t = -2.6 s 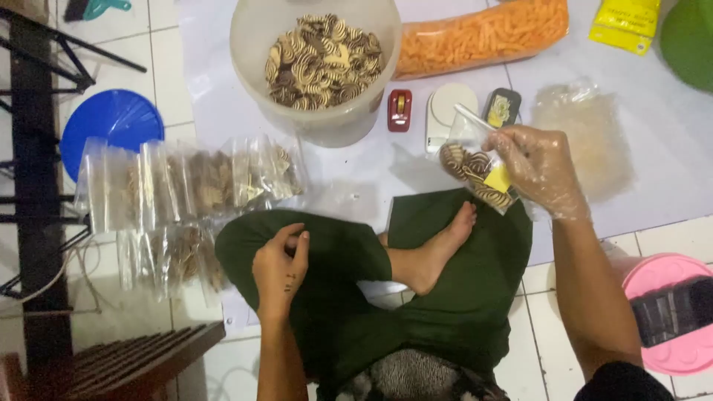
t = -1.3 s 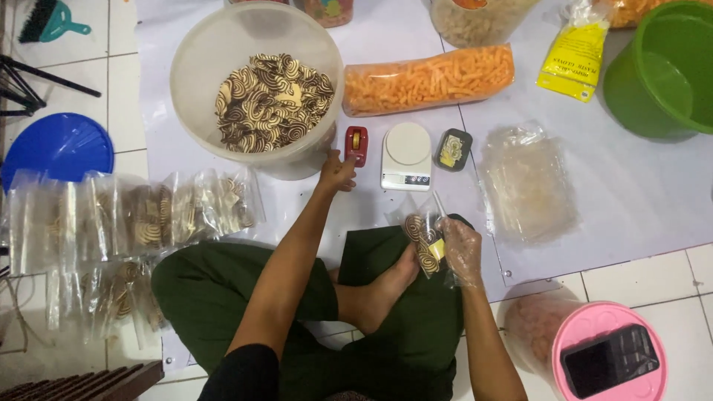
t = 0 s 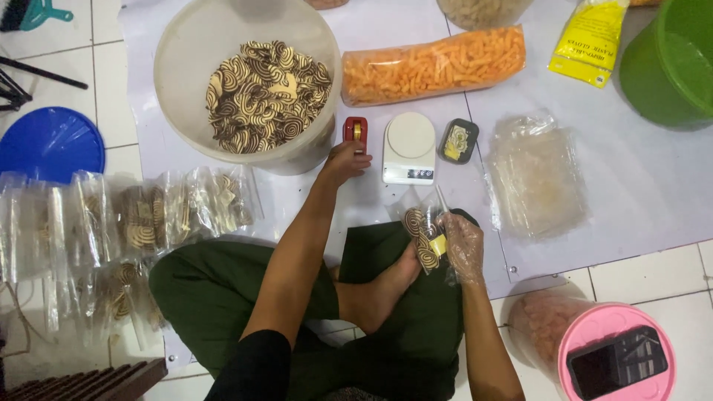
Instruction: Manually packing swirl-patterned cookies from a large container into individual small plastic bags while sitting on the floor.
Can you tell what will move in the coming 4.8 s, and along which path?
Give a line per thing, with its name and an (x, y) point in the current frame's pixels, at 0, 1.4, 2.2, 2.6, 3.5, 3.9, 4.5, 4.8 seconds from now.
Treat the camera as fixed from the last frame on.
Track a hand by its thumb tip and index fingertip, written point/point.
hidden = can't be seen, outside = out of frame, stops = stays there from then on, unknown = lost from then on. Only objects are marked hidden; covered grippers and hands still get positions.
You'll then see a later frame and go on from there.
clear cookie bag with yellow label: (424, 232) (422, 231) (330, 235) (280, 285) (295, 294) (316, 298) (403, 311) (460, 308)
left hand: (364, 143)/(362, 146) (352, 158)/(358, 160) (284, 228)/(291, 213) (259, 286)/(228, 251) (278, 280)/(257, 265) (298, 279)/(294, 280) (373, 297)/(377, 300) (434, 309)/(439, 309)
right hand: (449, 217)/(438, 226) (446, 214)/(437, 223) (339, 223)/(335, 223) (282, 264)/(287, 259) (297, 283)/(284, 280) (313, 290)/(310, 277) (537, 314)/(542, 292) outside

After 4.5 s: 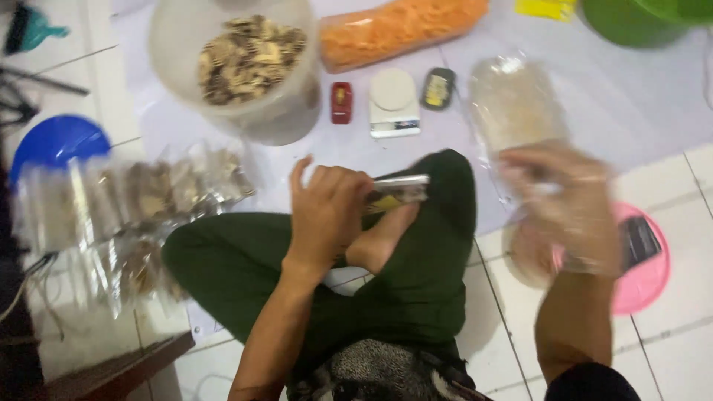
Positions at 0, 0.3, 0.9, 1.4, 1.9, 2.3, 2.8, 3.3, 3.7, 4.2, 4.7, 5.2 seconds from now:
clear cookie bag with yellow label: (390, 193) (440, 188) (521, 194) (482, 202) (351, 225) (302, 209) (299, 204) (301, 226) (247, 230) (120, 208) outside (0, 197)
snack jar with pink lid: (618, 256) (618, 256) (606, 286) (598, 318) (598, 318) (590, 317) (585, 320) (575, 301) stops
black smartphone: (635, 243) (635, 243) (625, 285) (634, 328) (616, 323) (600, 319) (598, 324) hidden hidden hidden hidden hidden
left hand: (363, 186)/(366, 184) (418, 192)/(422, 189) (500, 183)/(507, 183) (464, 190)/(462, 191) (329, 215)/(332, 217) (280, 204)/(283, 205) (281, 201)/(283, 201) (282, 229)/(284, 226) (243, 224)/(240, 226) (93, 232)/(85, 226) outside outside
right hand: (505, 177)/(506, 156) outside (670, 325)/(687, 315) (689, 328)/(700, 326) (492, 222)/(507, 188) (471, 263)/(479, 241) (507, 274)/(507, 253) (328, 244)/(322, 212) (251, 230)/(246, 224) (247, 198)/(234, 154) (287, 183)/(278, 148) (350, 158)/(343, 125)

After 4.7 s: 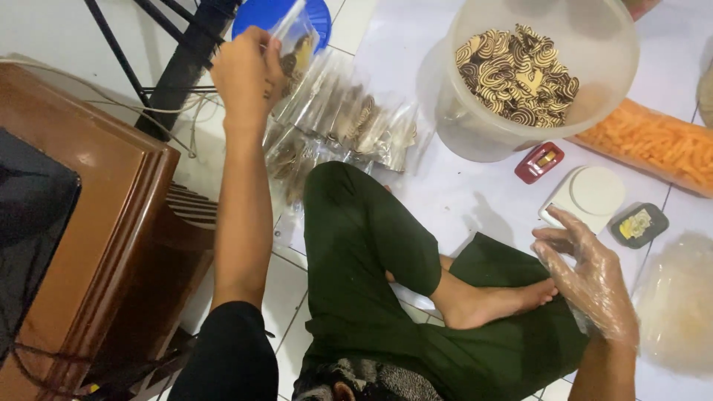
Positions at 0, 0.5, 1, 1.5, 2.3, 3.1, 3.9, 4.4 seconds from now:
clear unlabelled plastic bag: hidden hidden hidden (690, 294) outside (521, 277) (502, 272) (522, 268)
left hand: (270, 42)/(266, 45) (298, 63)/(284, 61) (410, 142)/(423, 107) (474, 208)/(479, 174) (485, 252)/(498, 216) (479, 234)/(485, 212) (470, 202)/(472, 188) (542, 308)/(536, 263)
right hand: (537, 252)/(549, 214) (591, 268)/(606, 234) outside (679, 308)/(685, 311) outside (546, 290)/(531, 272) (564, 276)/(558, 294) (554, 260)/(555, 298)

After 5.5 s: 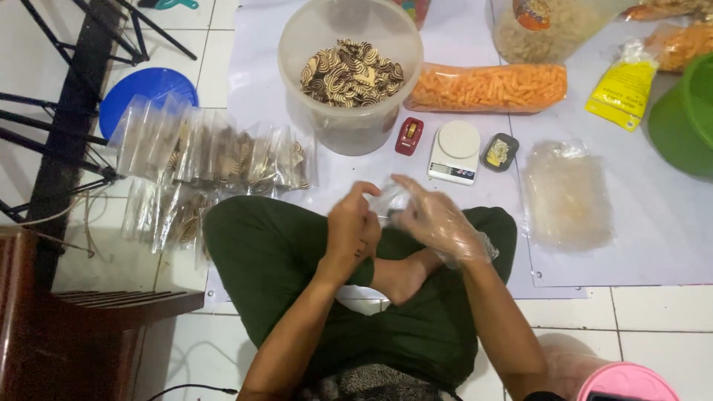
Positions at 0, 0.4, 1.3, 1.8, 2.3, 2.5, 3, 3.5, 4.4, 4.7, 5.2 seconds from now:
clear unlabelled plastic bag: (388, 203) (349, 181) (305, 118) (329, 47) (317, 48) (302, 40) (294, 27) (317, 41) (324, 57) (301, 45) (286, 27)
swirl-patterned cookie: hidden hidden hidden (353, 7) (315, 45) hidden hidden hidden hidden hidden hidden
left hand: (366, 216)/(374, 195) (324, 220)/(334, 204) (273, 147)/(281, 128) (323, 52)/(318, 31) (314, 55)/(302, 33) (292, 53)/(290, 33) (286, 39)/(283, 0) (304, 58)/(306, 23) (309, 62)/(306, 31) (289, 56)/(281, 20) (278, 40)/(271, 6)
right hand: (406, 211)/(395, 175) (382, 125)/(375, 108) (363, 84)/(364, 82) (373, 6)/outside (327, 9)/(332, 1) (355, 16)/(362, 22) (390, 81)/(390, 82) (386, 83)/(389, 75) (335, 49)/(333, 51) (343, 41)/(339, 38) (362, 110)/(358, 104)

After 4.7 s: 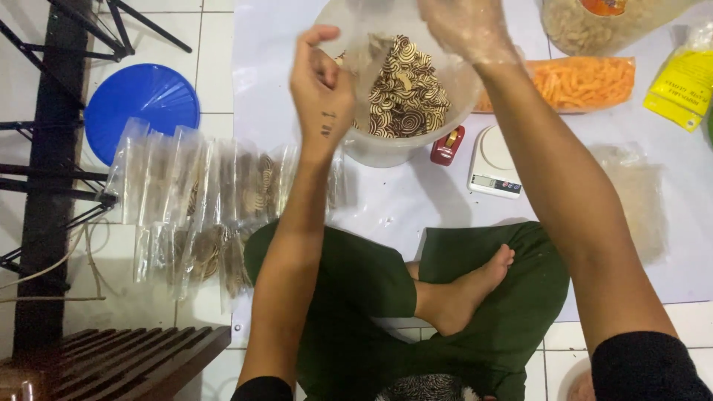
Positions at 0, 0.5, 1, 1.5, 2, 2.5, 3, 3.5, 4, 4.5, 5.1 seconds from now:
clear unlabelled plastic bag: (362, 61) (349, 48) (356, 50) (317, 55) (331, 62) (344, 57) (347, 59) (349, 63) (328, 77) (313, 73) (335, 65)
swirl-patterned cookie: hidden hidden (378, 28) (313, 54) hidden hidden hidden hidden hidden hidden hidden
swirl-patterned cookie: hidden hidden hidden hidden hidden (375, 17) (386, 6) (344, 38) hidden hidden hidden
left hand: (343, 73)/(339, 30) (334, 59)/(330, 15) (337, 65)/(333, 16) (304, 56)/(286, 3) (317, 65)/(301, 10) (330, 70)/(321, 19) (332, 76)/(327, 26) (332, 79)/(327, 27) (305, 72)/(291, 17) (295, 73)/(283, 12) (316, 87)/(310, 32)
right hand: (410, 45)/(403, 39) (414, 120)/(409, 110) (390, 22)/(399, 29) (360, 49)/(350, 28) (363, 84)/(365, 66) (371, 2)/(376, 9) (393, 3)/(392, 9) (353, 33)/(361, 36) (358, 22)/(365, 34) (345, 93)/(345, 85) (358, 40)/(353, 40)

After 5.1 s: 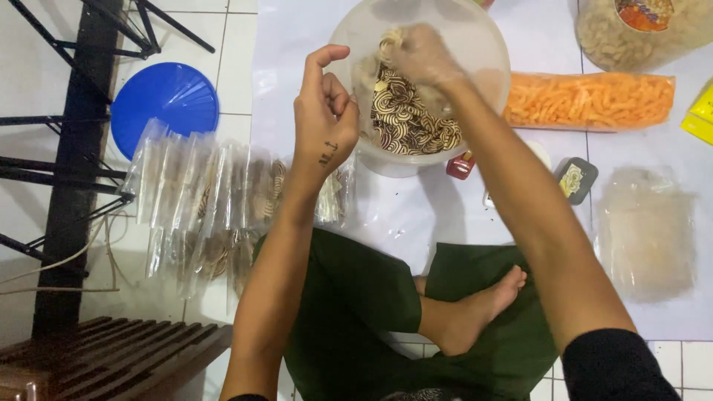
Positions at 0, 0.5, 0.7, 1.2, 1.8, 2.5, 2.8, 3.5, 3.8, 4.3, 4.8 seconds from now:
clear unlabelled plastic bag: (365, 80) (423, 106) (461, 137) (503, 234) (545, 195) (523, 170) (525, 176) (530, 171) (531, 170) (493, 257) (406, 263)
left hand: (345, 103)/(343, 48) (402, 120)/(414, 62) (436, 151)/(472, 90) (478, 198)/(509, 151) (533, 173)/(532, 174) (497, 199)/(507, 191) (501, 208)/(507, 183) (490, 223)/(478, 176) (477, 224)/(464, 183) (460, 204)/(480, 225) (396, 221)/(407, 226)
right hand: (389, 51)/(383, 51) (440, 79)/(419, 12) (475, 74)/(500, 38) (603, 237)/(610, 251) (603, 217)/(613, 207) (554, 219)/(550, 226) (550, 221)/(549, 224) (527, 224)/(548, 198) (535, 201)/(540, 198) (576, 236)/(582, 237) (447, 115)/(445, 108)

